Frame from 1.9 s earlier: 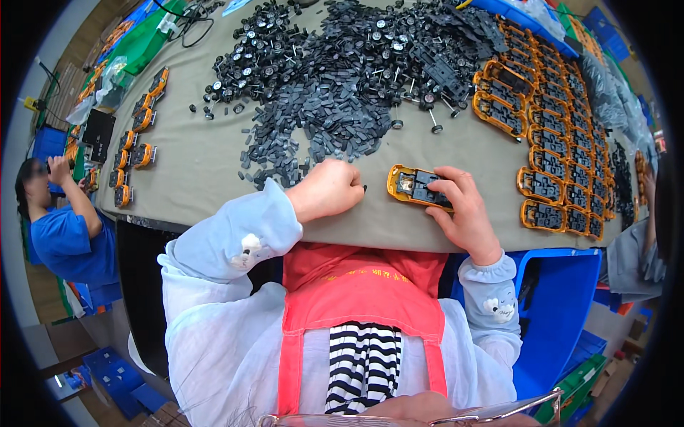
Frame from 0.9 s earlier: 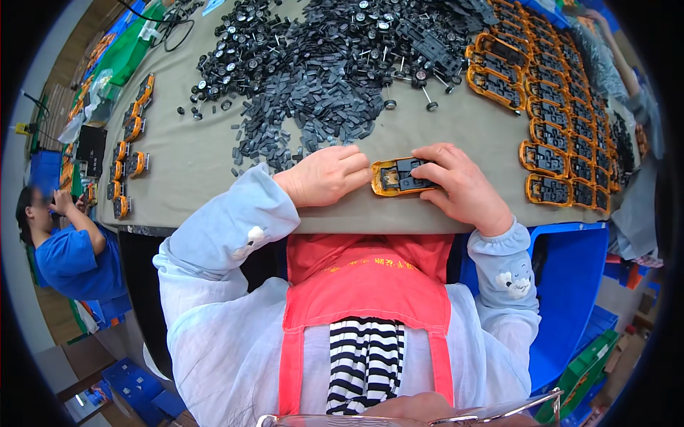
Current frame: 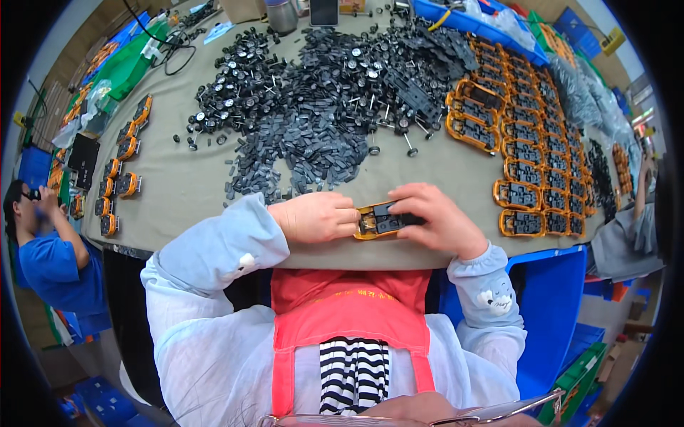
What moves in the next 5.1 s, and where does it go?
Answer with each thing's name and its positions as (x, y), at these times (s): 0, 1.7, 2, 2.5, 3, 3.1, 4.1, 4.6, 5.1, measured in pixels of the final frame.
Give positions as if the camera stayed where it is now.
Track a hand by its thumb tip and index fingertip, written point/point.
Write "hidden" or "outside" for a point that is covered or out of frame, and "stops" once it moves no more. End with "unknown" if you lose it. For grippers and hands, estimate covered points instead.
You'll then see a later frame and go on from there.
black plastic car base plate: hidden hidden hidden hidden hidden hidden (456, 181) (449, 176) (387, 220)
metal axle with two black wheels: hidden (421, 213) (420, 213) (418, 217) (415, 219) (413, 220) (412, 218) (409, 220) hidden
metal axle with two black wheels: hidden (294, 228) (296, 227) (370, 216) (369, 217) (368, 218) (369, 214) (362, 219) hidden
left hand: (339, 234)/(351, 230) (290, 245)/(292, 236) (298, 245)/(302, 226) (367, 233)/(383, 198) (365, 232)/(379, 200) (364, 234)/(378, 200) (365, 230)/(378, 195) (360, 233)/(373, 195) (362, 236)/(374, 190)
right hand: (408, 231)/(399, 212) (429, 232)/(430, 223) (420, 233)/(421, 214) (417, 236)/(415, 202) (413, 244)/(411, 201) (411, 240)/(411, 196) (462, 196)/(459, 196) (455, 196)/(462, 178) (402, 242)/(394, 218)

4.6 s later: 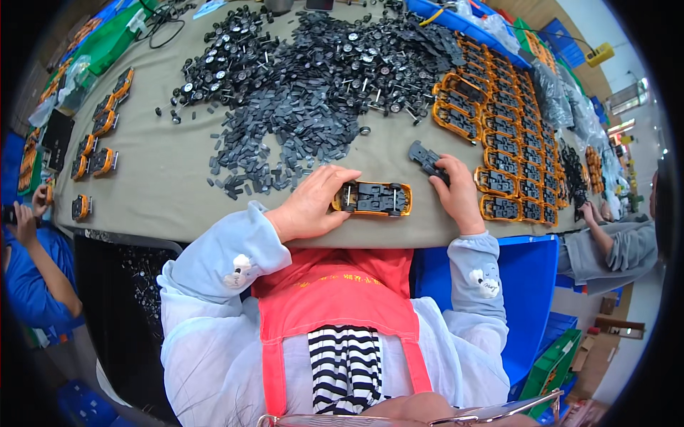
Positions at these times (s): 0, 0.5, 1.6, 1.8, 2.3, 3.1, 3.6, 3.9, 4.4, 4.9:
orange toy car: (372, 199) (369, 201) (378, 202) (377, 203) (355, 179) (117, 183) (115, 181) (104, 180) (100, 183) (100, 183)
black plastic car base plate: (429, 161) (371, 198) (381, 202) (379, 202) (354, 178) (115, 181) (115, 179) (103, 178) (97, 181) (97, 181)
left hand: (345, 212)/(360, 174) (347, 216)/(362, 168) (364, 218)/(373, 200) (363, 220)/(372, 203) (350, 183)/(352, 171) (106, 187)/(112, 190) (126, 179)/(105, 178) (121, 181)/(102, 173) (84, 186)/(74, 190) (107, 211)/(94, 194)
right hand: (435, 179)/(442, 163) (388, 220)/(383, 196) (391, 220)/(393, 183) (392, 201)/(391, 190) (383, 192)/(382, 176) (376, 189)/(373, 189) stops

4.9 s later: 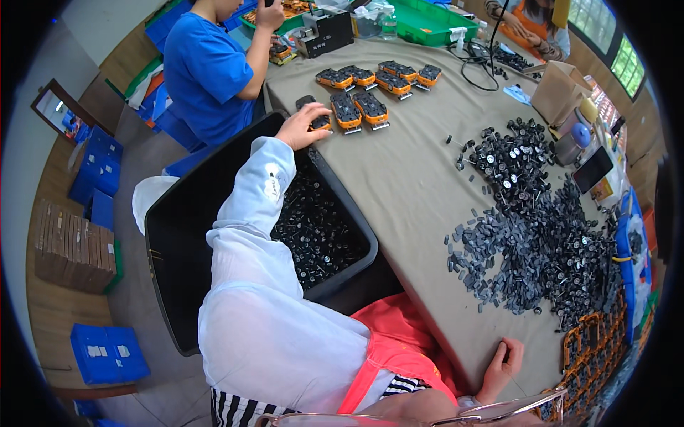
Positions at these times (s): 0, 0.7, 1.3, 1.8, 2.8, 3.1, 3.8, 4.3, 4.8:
orange toy car: (345, 111) (333, 101) (330, 88) stops
orange toy car: hidden hidden hidden hidden (507, 409) (514, 361) (529, 373) (497, 359) (486, 350)
orange toy car: hidden hidden hidden hidden (528, 387) (532, 335) stops
orange toy car: hidden hidden hidden hidden (548, 375) (551, 321) stops
orange toy car: (313, 113) (306, 104) (311, 96) stops
orange toy car: (371, 108) (371, 108) (371, 108) (404, 90) (385, 92) stops
black plastic car base plate: (345, 108) (333, 99) (322, 81) hidden hidden hidden hidden hidden hidden
left hand: (329, 135)/(331, 112) (350, 117)/(336, 97) (367, 114)/(355, 93) (390, 104)/(386, 92) (491, 278)/(507, 277) (494, 298)/(499, 299) (502, 309)/(505, 309) (477, 331)/(487, 335) (461, 339)/(471, 342)
right hand: (507, 345)/(506, 343) (506, 348)/(505, 345) (505, 345)/(506, 343) (498, 349)/(499, 346) (527, 386)/(550, 378) (535, 335)/(555, 328) (540, 373)/(550, 362) (493, 377)/(516, 359) (489, 366)/(504, 346)

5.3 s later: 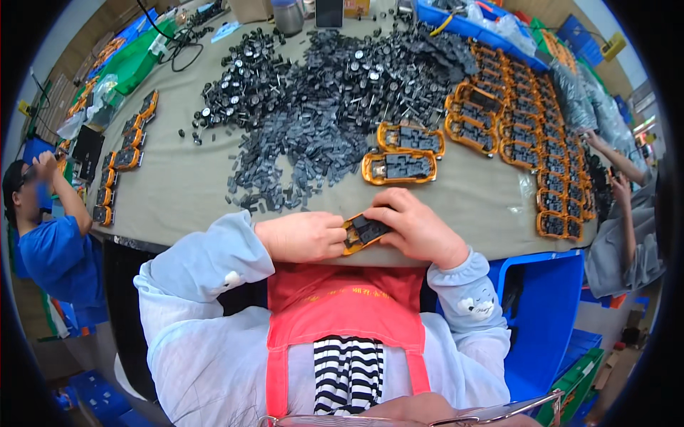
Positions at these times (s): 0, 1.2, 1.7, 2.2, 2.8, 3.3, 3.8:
metal axle with two black wheels: hidden (427, 102) (415, 189) (396, 203) (398, 204) (386, 218) (382, 218)
metal axle with two black wheels: hidden hidden hidden (218, 129) (239, 166) (263, 208) (338, 219)
left hand: (328, 254)/(334, 247) (230, 113)/(228, 114) (241, 118)/(233, 117) (217, 136)/(214, 132) (201, 188)/(201, 175) (266, 224)/(264, 188) (335, 235)/(346, 197)
right hand: (387, 242)/(372, 214) (431, 101)/(427, 97) (429, 200)/(427, 194) (417, 215)/(411, 207) (404, 229)/(401, 210) (394, 240)/(383, 201) (383, 238)/(380, 193)

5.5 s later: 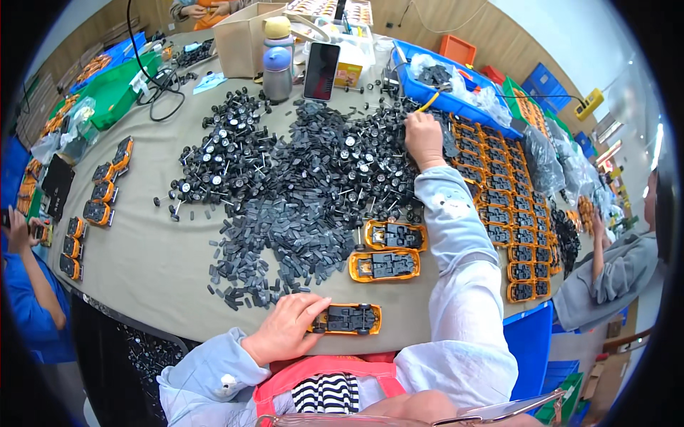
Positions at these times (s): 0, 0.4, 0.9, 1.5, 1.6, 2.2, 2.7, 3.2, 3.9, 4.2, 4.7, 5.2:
orange toy car: (344, 318) (345, 315) (348, 319) (341, 319) (339, 319) (339, 317) (349, 316) (353, 299) (115, 266) (96, 232) (96, 239) (96, 239)
orange toy car: (385, 266) (385, 266) (385, 266) (385, 266) (385, 266) (385, 266) (385, 266) (385, 266) (385, 266) (385, 266) (382, 267) (369, 294)
black plastic car base plate: hidden (459, 242) (438, 284) (351, 316) (344, 316) (340, 315) (352, 315) (352, 297) (110, 266) (95, 231) (94, 237) (94, 237)
left hand: (318, 336)/(329, 301) (317, 328)/(329, 293) (321, 324)/(329, 290) (322, 325)/(330, 284) (323, 325)/(330, 284) (326, 328)/(332, 303) (336, 328)/(337, 312) (329, 323)/(328, 308) (119, 251)/(129, 245) (94, 230)/(97, 225) (97, 229)/(99, 230) (287, 306)/(290, 300)
right hand: (407, 123)/(411, 122) (482, 257)/(480, 248) (436, 301)/(447, 288) (378, 332)/(369, 316) (369, 331)/(359, 314) (362, 329)/(352, 308) (368, 330)/(369, 290) (371, 303)/(368, 297) (408, 292)/(405, 286) (400, 290)/(396, 279) (395, 280)/(380, 266) (386, 308)/(375, 287)

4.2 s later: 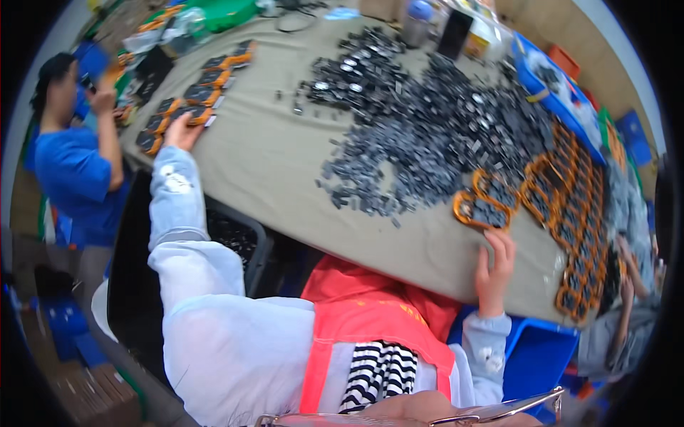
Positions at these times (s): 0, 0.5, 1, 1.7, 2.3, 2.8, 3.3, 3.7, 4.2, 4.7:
orange toy car: (481, 211) (479, 220) (463, 238) (456, 241) (453, 241) (452, 242) (461, 244) (461, 244) (461, 242) (455, 240)
metal axle with two black wheels: hidden hidden hidden hidden hidden hidden (467, 183) (491, 223) (481, 241) (472, 249)
metal axle with two black wheels: hidden hidden hidden hidden hidden hidden hidden hidden (389, 234) (438, 231)
left hand: (187, 116)/(190, 113) (196, 112)/(196, 114) (386, 227)/(392, 220) (386, 230)/(399, 225) (412, 239)/(426, 240) (406, 247)/(417, 245) (365, 131)/(362, 127) (355, 113)/(350, 111) (378, 249)/(382, 240) (421, 248)/(441, 221)
right hand: (486, 248)/(488, 234) (484, 238)/(478, 218) (470, 260)/(472, 234) (466, 260)/(462, 238) (460, 260)/(458, 240) (463, 256)/(460, 236) (477, 189)/(475, 183) (498, 240)/(499, 231) (481, 257)/(486, 247) (463, 266)/(472, 239)

